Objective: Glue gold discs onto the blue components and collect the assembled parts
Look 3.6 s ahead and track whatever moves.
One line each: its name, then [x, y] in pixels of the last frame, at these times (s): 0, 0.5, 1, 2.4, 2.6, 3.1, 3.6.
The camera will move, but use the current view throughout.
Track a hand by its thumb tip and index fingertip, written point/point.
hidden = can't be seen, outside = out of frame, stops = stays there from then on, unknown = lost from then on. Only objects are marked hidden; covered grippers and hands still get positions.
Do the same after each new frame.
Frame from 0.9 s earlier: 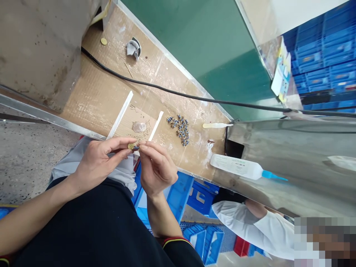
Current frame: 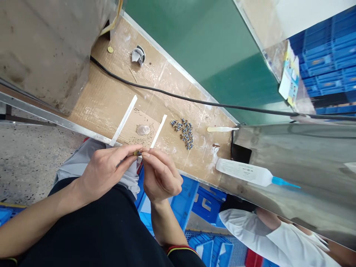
gold disc: [136, 154] hidden hidden [162, 173] [178, 175] hidden hidden
left hand: [136, 156]/[145, 147] [134, 159]/[148, 147] [137, 157]/[146, 154] [169, 176]/[161, 157] [164, 181]/[159, 160] [155, 176]/[151, 156] [151, 173]/[146, 155]
right hand: [145, 156]/[143, 154] [143, 160]/[142, 159] [144, 166]/[147, 164] [163, 174]/[164, 172] [181, 176]/[178, 173] [188, 167]/[189, 169] [183, 165]/[186, 167]

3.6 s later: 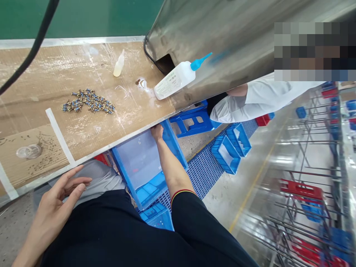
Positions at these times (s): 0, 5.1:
right hand: [148, 124]/[152, 122] [25, 165]/[20, 168]

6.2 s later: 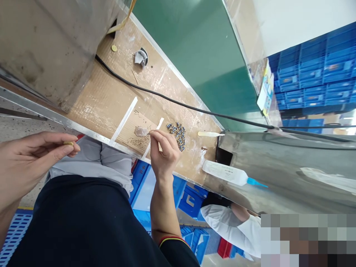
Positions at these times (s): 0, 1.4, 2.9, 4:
gold disc: [69, 143] [124, 148] [131, 155] hidden
small blue component: [147, 133] [151, 147] [137, 156] [136, 158]
left hand: [74, 145]/[72, 140] [128, 151]/[131, 146] [132, 157]/[140, 151] [129, 160]/[143, 154]
right hand: [154, 136]/[147, 133] [151, 146]/[153, 144] [140, 158]/[145, 156] [138, 162]/[142, 163]

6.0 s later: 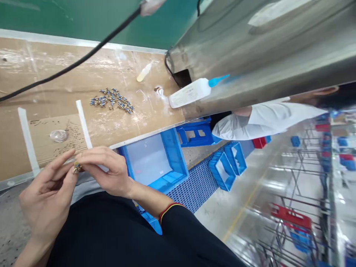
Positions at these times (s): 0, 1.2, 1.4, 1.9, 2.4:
gold disc: [76, 170] [144, 148] hidden hidden hidden
right hand: [80, 164]/[75, 165] [145, 149]/[144, 145] [162, 135]/[160, 132] [158, 128]/[161, 129] [158, 129]/[161, 129]

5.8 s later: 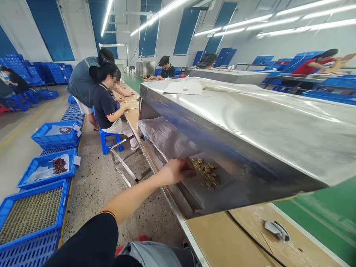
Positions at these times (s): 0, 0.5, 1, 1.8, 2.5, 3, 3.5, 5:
gold disc: hidden [181, 242] [206, 259] outside stops
left hand: [201, 174]/[194, 173] [187, 245]/[188, 249] outside outside outside outside outside outside

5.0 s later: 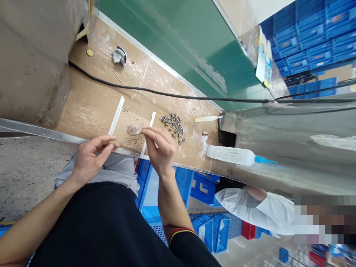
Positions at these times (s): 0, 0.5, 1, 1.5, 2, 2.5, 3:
gold disc: [112, 142] [126, 150] [128, 153] [130, 157] [130, 158] [131, 159] [133, 160]
small blue component: [141, 132] [144, 145] [143, 150] [135, 156] [135, 156] [133, 158] [135, 162]
left hand: [114, 144]/[116, 139] [131, 154]/[131, 144] [133, 157]/[134, 148] [133, 159]/[135, 151] [133, 160]/[137, 152] [131, 160]/[141, 153] [130, 162]/[138, 156]
right hand: [148, 134]/[140, 133] [146, 145]/[147, 141] [146, 148]/[146, 146] [141, 156]/[139, 156] [140, 157]/[138, 156] [138, 162]/[138, 162] [136, 168]/[137, 170]

